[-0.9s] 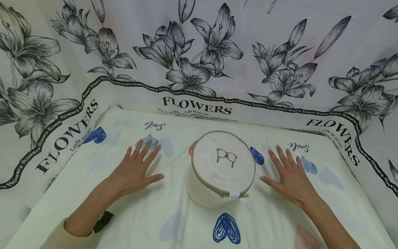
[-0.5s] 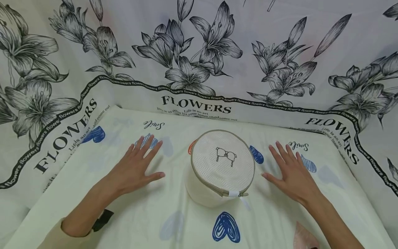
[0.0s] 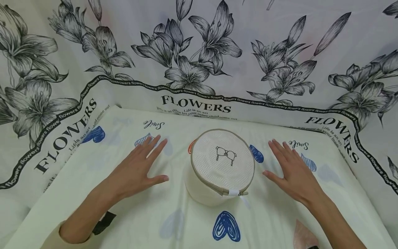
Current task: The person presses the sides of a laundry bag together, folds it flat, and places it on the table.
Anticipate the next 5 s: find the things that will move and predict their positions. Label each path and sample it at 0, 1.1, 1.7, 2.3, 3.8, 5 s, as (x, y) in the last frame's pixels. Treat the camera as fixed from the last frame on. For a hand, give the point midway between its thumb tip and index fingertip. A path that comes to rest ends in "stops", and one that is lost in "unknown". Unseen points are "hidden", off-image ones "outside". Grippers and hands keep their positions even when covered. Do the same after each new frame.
round white mesh laundry bag: (221, 165) (221, 165) (219, 165) (217, 164) (215, 167) (214, 171)
left hand: (160, 161) (183, 159) (188, 158) (188, 158) (188, 163) (189, 168)
right hand: (264, 159) (250, 165) (244, 165) (238, 164) (233, 168) (228, 174)

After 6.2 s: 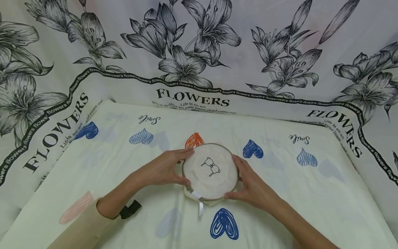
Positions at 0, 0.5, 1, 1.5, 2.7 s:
left hand: (188, 168) (192, 174) (197, 177) (199, 179) unknown
right hand: (224, 176) (221, 178) (212, 182) unknown

